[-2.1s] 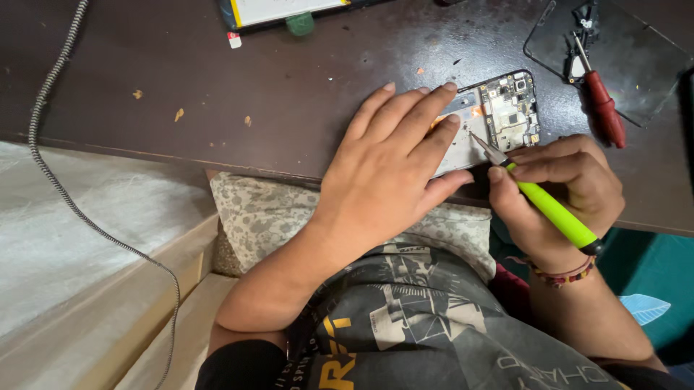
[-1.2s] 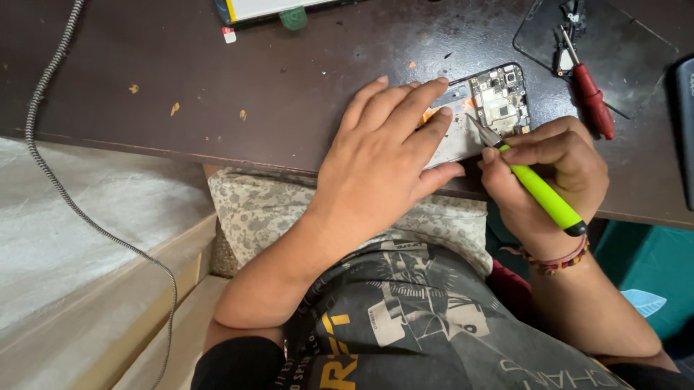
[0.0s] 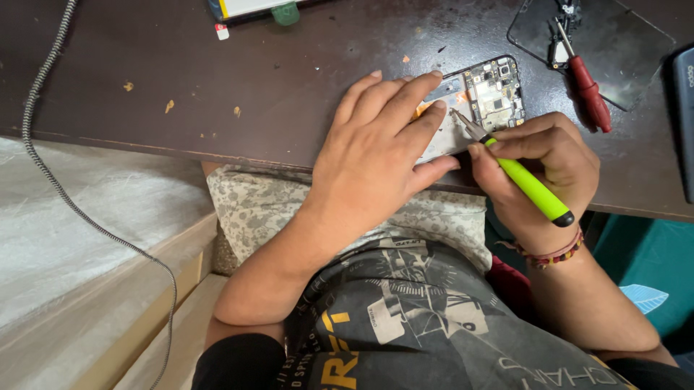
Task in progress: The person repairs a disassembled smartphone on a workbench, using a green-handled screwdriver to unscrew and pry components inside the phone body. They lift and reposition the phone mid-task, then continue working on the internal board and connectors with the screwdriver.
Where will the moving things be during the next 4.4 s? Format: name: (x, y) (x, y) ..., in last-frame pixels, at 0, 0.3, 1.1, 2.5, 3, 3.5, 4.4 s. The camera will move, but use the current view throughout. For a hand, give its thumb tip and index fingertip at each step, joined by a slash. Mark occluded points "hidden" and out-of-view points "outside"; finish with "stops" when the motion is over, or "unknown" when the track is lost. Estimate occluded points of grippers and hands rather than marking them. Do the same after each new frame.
green-handled blade tool: (518, 173) (524, 175) (523, 177) (518, 179) (532, 180) (555, 187) (531, 181)
left hand: (447, 169)/(437, 107) (449, 169)/(439, 107) (450, 170)/(438, 106) (450, 170)/(439, 109) (451, 169)/(444, 107) (438, 150)/(445, 130) (446, 152)/(441, 113)
right hand: (474, 150)/(503, 152) (478, 149)/(507, 150) (477, 151)/(503, 157) (475, 159)/(504, 159) (487, 163)/(516, 158) (516, 173)/(541, 164) (490, 160)/(517, 159)

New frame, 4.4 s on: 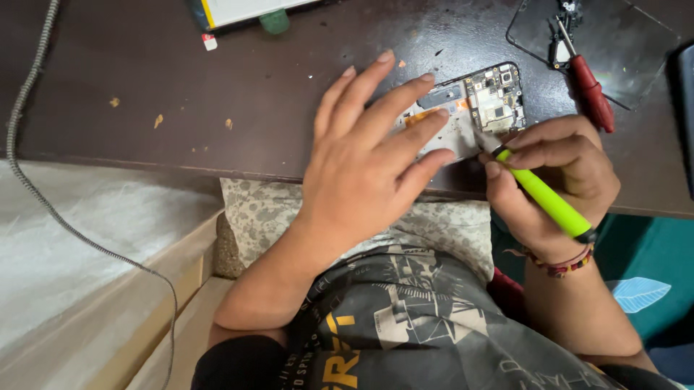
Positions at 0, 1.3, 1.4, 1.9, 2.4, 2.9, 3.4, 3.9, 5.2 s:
green-handled blade tool: (534, 184) (516, 182) (513, 181) (523, 187) (526, 195) (523, 196) (522, 195) (587, 206) (530, 196)
left hand: (446, 158)/(440, 118) (453, 161)/(431, 113) (454, 160)/(430, 114) (455, 161)/(443, 113) (455, 176)/(436, 131) (456, 177)/(435, 129) (454, 174)/(438, 129) (457, 176)/(442, 137) (452, 178)/(444, 136)
right hand: (491, 162)/(518, 162) (479, 158)/(506, 160) (476, 164)/(503, 162) (485, 169)/(511, 167) (485, 171)/(514, 171) (482, 172)/(508, 172) (479, 171)/(508, 171) (551, 187)/(586, 177) (483, 171)/(510, 172)

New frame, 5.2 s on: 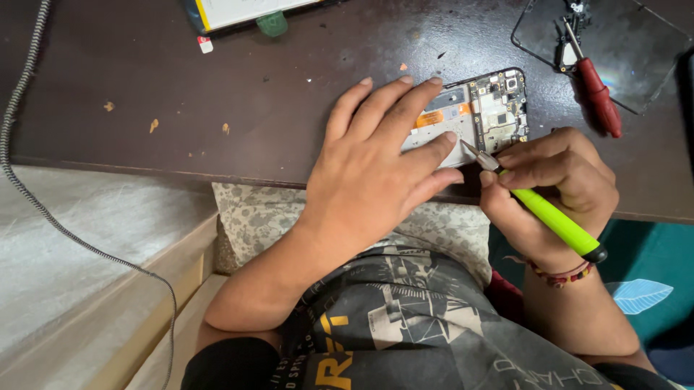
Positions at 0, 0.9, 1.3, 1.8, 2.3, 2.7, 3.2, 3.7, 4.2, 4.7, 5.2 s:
green-handled blade tool: (534, 202) (536, 196) (540, 197) (533, 193) (532, 195) (537, 195) (530, 192) (535, 195) (597, 205) (651, 222) (597, 210)
left hand: (453, 182)/(445, 140) (454, 185)/(447, 145) (455, 185)/(448, 142) (454, 183)/(448, 140) (455, 185)/(446, 142) (454, 183)/(448, 140) (453, 184)/(446, 141) (453, 184)/(446, 141) (454, 177)/(457, 126) (449, 179)/(424, 160) (452, 178)/(449, 140)
right hand: (485, 175)/(513, 177) (486, 169)/(517, 172) (488, 172)/(519, 175) (482, 169)/(513, 170) (480, 167)/(511, 170) (485, 168)/(516, 171) (478, 164)/(511, 167) (482, 168)/(512, 173) (557, 172)/(595, 172) (617, 196)/(638, 201) (547, 196)/(580, 189)

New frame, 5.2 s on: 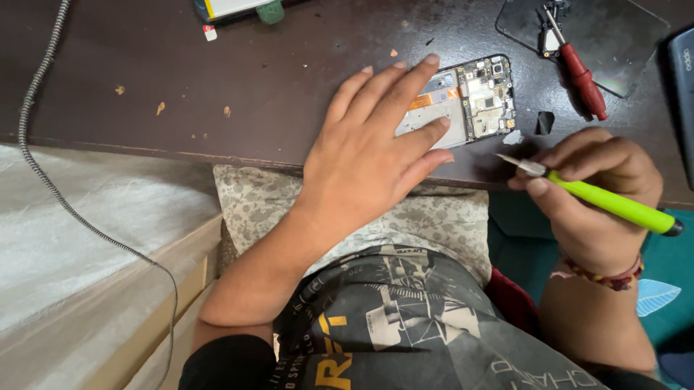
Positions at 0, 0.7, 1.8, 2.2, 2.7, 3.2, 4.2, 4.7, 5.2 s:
green-handled blade tool: (588, 193) (532, 166) (519, 175) (512, 176) (513, 175) (514, 174) (511, 170) (525, 198) (594, 192)
left hand: (445, 162)/(441, 126) (445, 163)/(430, 132) (444, 164)/(427, 136) (446, 162)/(427, 135) (447, 163)/(430, 133) (447, 162)/(429, 132) (445, 162)/(428, 135) (449, 170)/(437, 133) (404, 171)/(394, 150)
right hand: (540, 181)/(571, 173) (475, 151)/(504, 147) (467, 157)/(497, 153) (465, 154)/(495, 155) (464, 154)/(494, 153) (464, 149)/(494, 150) (464, 143)/(492, 148) (482, 184)/(506, 183) (572, 198)/(582, 180)

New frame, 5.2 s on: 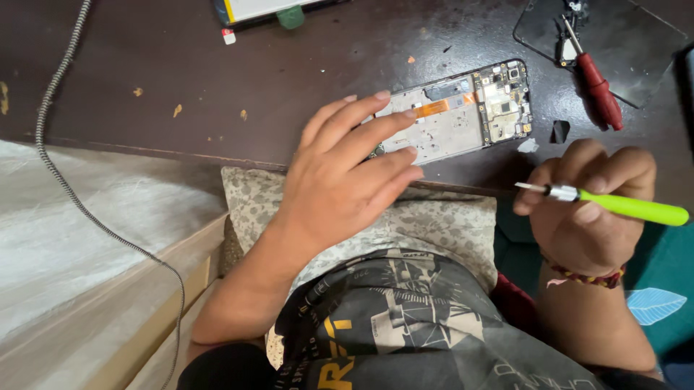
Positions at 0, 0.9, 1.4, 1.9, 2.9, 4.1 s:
green-handled blade tool: (607, 203) (463, 177) (500, 153) (589, 161) (637, 42) (615, 63)
red-handled screwdriver: (594, 80) (594, 80) (594, 80) (594, 80) (601, 76) (565, 94)
left hand: (416, 177)/(407, 156) (430, 174)/(418, 103) (434, 173)/(434, 138) (428, 177)/(416, 142) (426, 179)/(396, 87) (414, 171)/(392, 116)
right hand: (585, 208)/(595, 190) (471, 178)/(493, 165) (544, 167)/(566, 151) (589, 160)/(584, 150) (598, 106)/(622, 91) (571, 117)/(588, 105)

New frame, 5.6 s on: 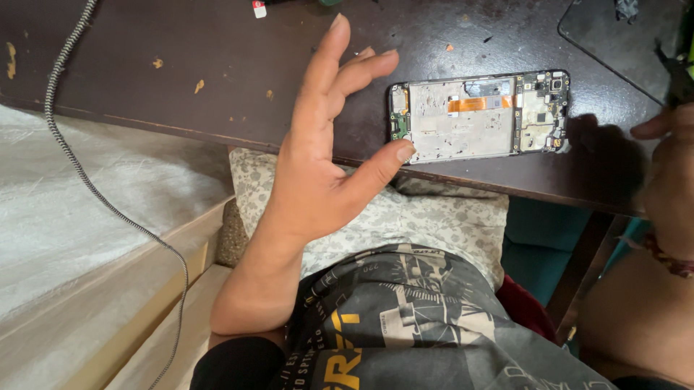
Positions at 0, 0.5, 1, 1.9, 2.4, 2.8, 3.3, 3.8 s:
red-handled screwdriver: hidden hidden hidden hidden hidden hidden (444, 315) (553, 127)
left hand: (408, 152)/(337, 43) (414, 156)/(390, 73) (438, 179)/(427, 91) (437, 181)/(420, 59) (440, 181)/(420, 57) (438, 177)/(440, 116) (428, 170)/(428, 94) (433, 171)/(426, 102)
right hand: (674, 126)/(647, 134) (629, 136)/(656, 109) (557, 182)/(570, 154) (449, 158)/(455, 110) (497, 165)/(501, 123) (508, 247)/(477, 226) (449, 320)/(432, 286) (570, 151)/(589, 146)

